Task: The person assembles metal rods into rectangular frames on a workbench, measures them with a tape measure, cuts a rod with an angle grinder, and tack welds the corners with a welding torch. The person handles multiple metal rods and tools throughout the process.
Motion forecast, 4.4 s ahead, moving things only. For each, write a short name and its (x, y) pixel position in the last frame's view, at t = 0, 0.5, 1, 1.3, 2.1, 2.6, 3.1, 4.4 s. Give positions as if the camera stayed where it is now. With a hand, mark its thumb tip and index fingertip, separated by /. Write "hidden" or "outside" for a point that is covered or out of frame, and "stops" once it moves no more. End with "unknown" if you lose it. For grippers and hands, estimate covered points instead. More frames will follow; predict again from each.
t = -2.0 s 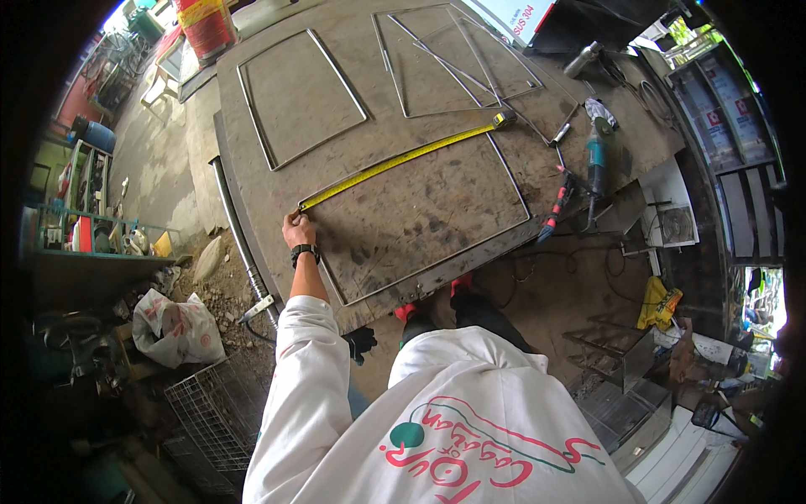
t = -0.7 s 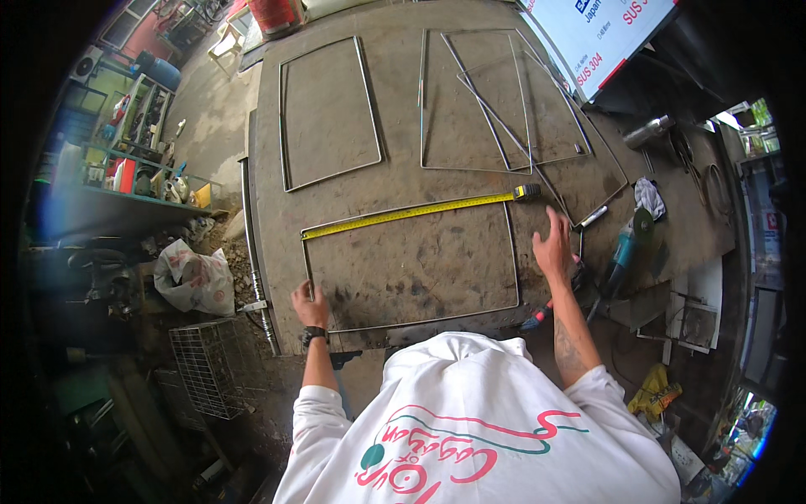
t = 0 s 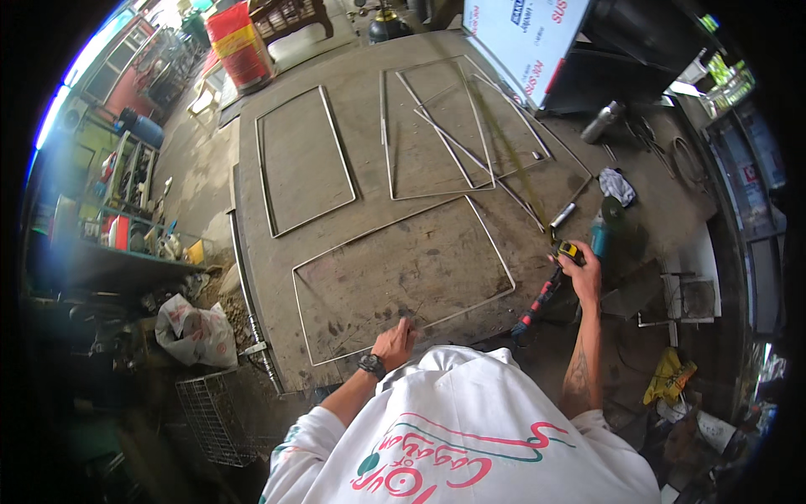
yellow and black tape measure: (570, 253) (600, 325) (569, 283) (537, 251) (510, 277) (515, 286) (517, 291) (519, 302)
rectangular metal rod frame: (403, 277) (382, 236) (359, 294) (390, 288) (395, 293) stops
left hand: (414, 335)/(410, 328) (258, 241)/(273, 255) (323, 340)/(337, 339) (394, 339)/(406, 339) (405, 349)/(401, 345) (397, 360)/(412, 341) (380, 357)/(380, 348) (311, 364)/(304, 359)
right hand: (561, 256)/(568, 243) (592, 322)/(602, 311) (563, 285)/(571, 271) (532, 258)/(539, 241) (513, 286)/(511, 269) (519, 292)/(518, 274) (523, 298)/(519, 280) (525, 306)/(515, 294)

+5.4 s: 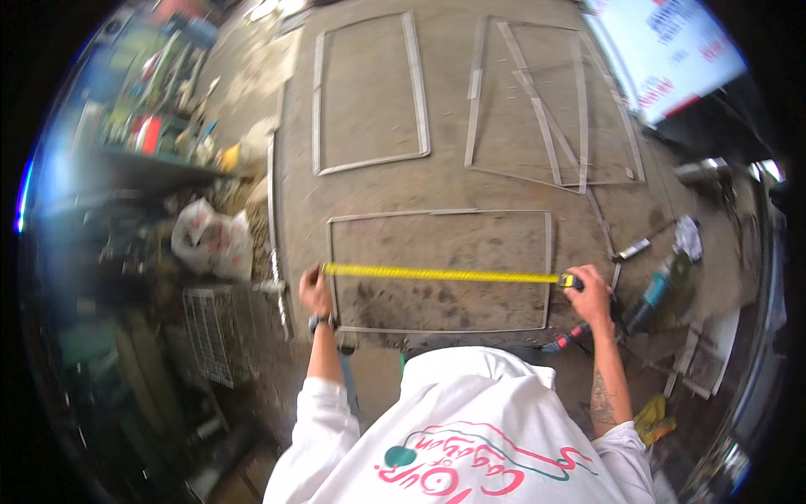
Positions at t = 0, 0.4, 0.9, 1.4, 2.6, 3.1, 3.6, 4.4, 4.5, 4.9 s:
yellow and black tape measure: (572, 281) (573, 224) stops
left hand: (321, 271)/(319, 265) (322, 241)/(317, 237) (321, 247)/(317, 239) (322, 247)/(319, 236) (319, 245)/(314, 236) stops
right hand: (569, 292)/(571, 272) (573, 235)/(573, 215) (573, 228)/(572, 208) stops

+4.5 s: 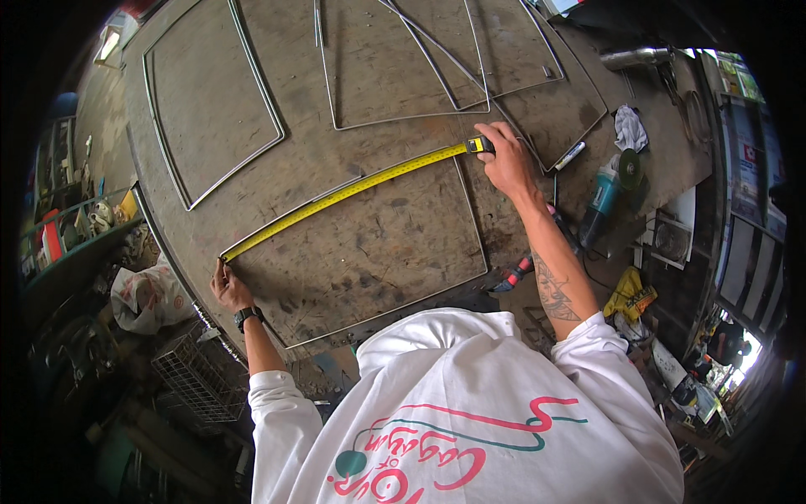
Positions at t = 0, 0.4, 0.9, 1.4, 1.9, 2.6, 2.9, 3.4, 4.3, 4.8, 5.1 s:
yellow and black tape measure: (479, 145) (476, 144) (475, 144) (474, 145) (476, 141) (475, 139) (485, 142) (476, 128) (475, 128) (475, 118) (488, 126)
teal angle grinder: (604, 197) (604, 197) (604, 197) (604, 197) (604, 197) (604, 197) (604, 197) (604, 197) (615, 273) (586, 353) (600, 399)
right hand: (483, 153)/(477, 127) (481, 156)/(476, 129) (479, 154)/(474, 126) (469, 147)/(474, 127) (468, 145)/(475, 133) (465, 142)/(473, 129) (470, 143)/(483, 116) (564, 182)/(579, 175) (616, 266)/(606, 257) (599, 359)/(585, 316) (622, 411)/(618, 348)

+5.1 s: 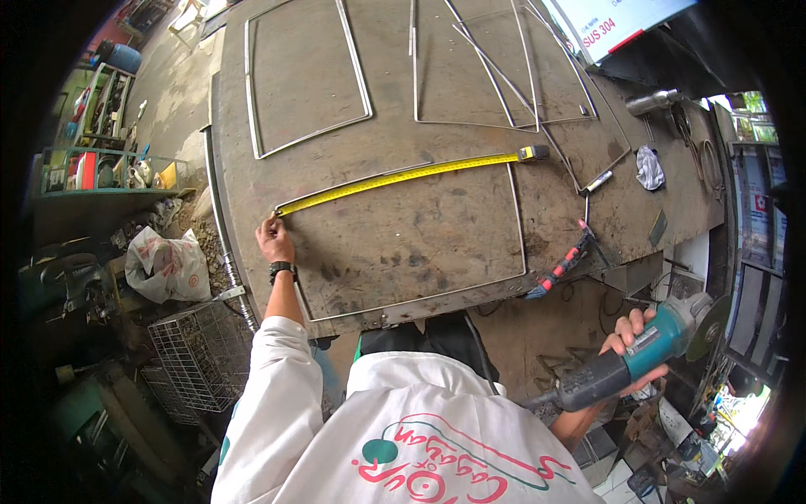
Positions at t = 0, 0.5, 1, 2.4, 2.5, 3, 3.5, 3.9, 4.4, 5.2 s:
yellow and black tape measure: (533, 152) (529, 151) (508, 147) (492, 146) (491, 143) (491, 143) (492, 143) (508, 145) (529, 152) (563, 175)
teal angle grinder: (645, 350) (533, 323) (389, 204) (379, 189) (378, 187) (372, 185) (375, 187) (412, 217) (522, 302) (649, 301)
left hand: (278, 219)/(274, 214) (289, 224)/(283, 214) (292, 229)/(285, 215) (293, 232)/(285, 217) (293, 231)/(286, 216) (293, 230)/(286, 216) (292, 229)/(286, 216) (290, 227)/(281, 215) (276, 226)/(273, 217) (470, 207)/(471, 178)
right hand: (663, 375)/(652, 313) (612, 325)/(550, 282) (423, 192)/(445, 197) (401, 182)/(435, 189) (400, 180)/(435, 187) (396, 179)/(431, 184) (396, 180)/(430, 184) (473, 198)/(455, 224) (565, 299)/(525, 292) (649, 308)/(621, 287)

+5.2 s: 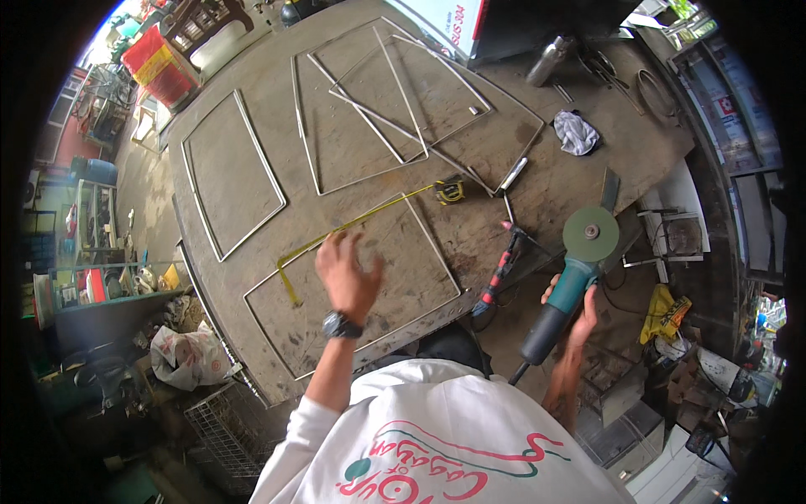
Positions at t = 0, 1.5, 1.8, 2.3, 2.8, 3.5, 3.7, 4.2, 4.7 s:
yellow and black tape measure: (450, 192) (297, 129) (354, 202) (431, 197) stops
rectangular metal rod frame: (354, 285) (354, 285) (354, 285) (354, 285) (354, 285) (354, 285) (354, 285) (354, 298) (355, 305)
teal angle grinder: (570, 287) (566, 314) (561, 306) (523, 299) (399, 323) (424, 308) (441, 299) (450, 315) (373, 308)
left hand: (369, 258)/(359, 235) (325, 123)/(318, 119) (366, 187)/(348, 194) (490, 322)/(490, 287) (401, 401)/(412, 348) (415, 390)/(432, 343) (326, 269)/(319, 251) (301, 264)/(301, 260) (304, 267)/(301, 264)
right hand: (599, 286)/(560, 275) (596, 317)/(569, 303) (590, 303)/(560, 297) (560, 296)/(516, 279) (406, 306)/(397, 303) (432, 285)/(422, 289) (429, 290)/(437, 283) (438, 304)/(446, 301) (354, 301)/(372, 295)

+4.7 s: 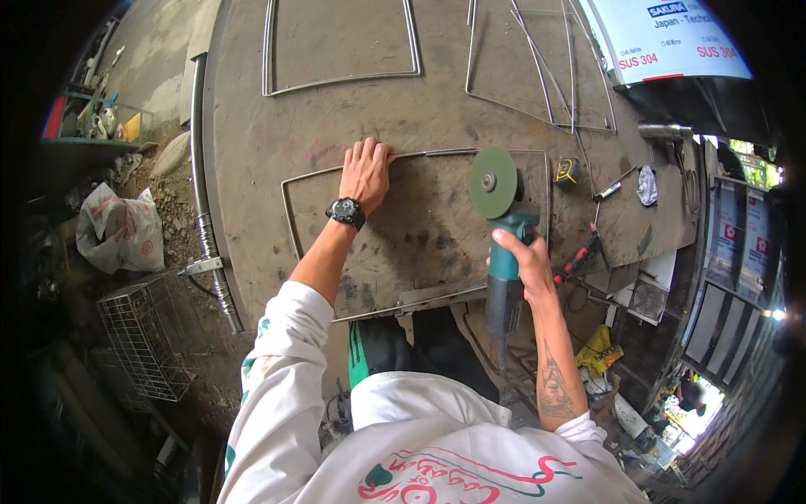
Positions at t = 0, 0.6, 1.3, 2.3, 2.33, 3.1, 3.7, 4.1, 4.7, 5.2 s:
teal angle grinder: (508, 249) (488, 228) (477, 223) (473, 221) (473, 221) (472, 214) (469, 209) (471, 217) (472, 200) (470, 198)
left hand: (390, 156)/(385, 151) (385, 167)/(378, 162) (392, 173)/(386, 167) (392, 172)/(384, 168) (392, 172)/(384, 168) (392, 168)/(381, 166) stops
right hand: (499, 233)/(499, 233) (467, 218)/(477, 222) (453, 211)/(467, 215) (449, 210)/(465, 214) (448, 210)/(466, 214) (450, 203)/(466, 212) (446, 201)/(461, 211) (447, 206)/(462, 217) (448, 186)/(463, 197) (446, 189)/(462, 197)

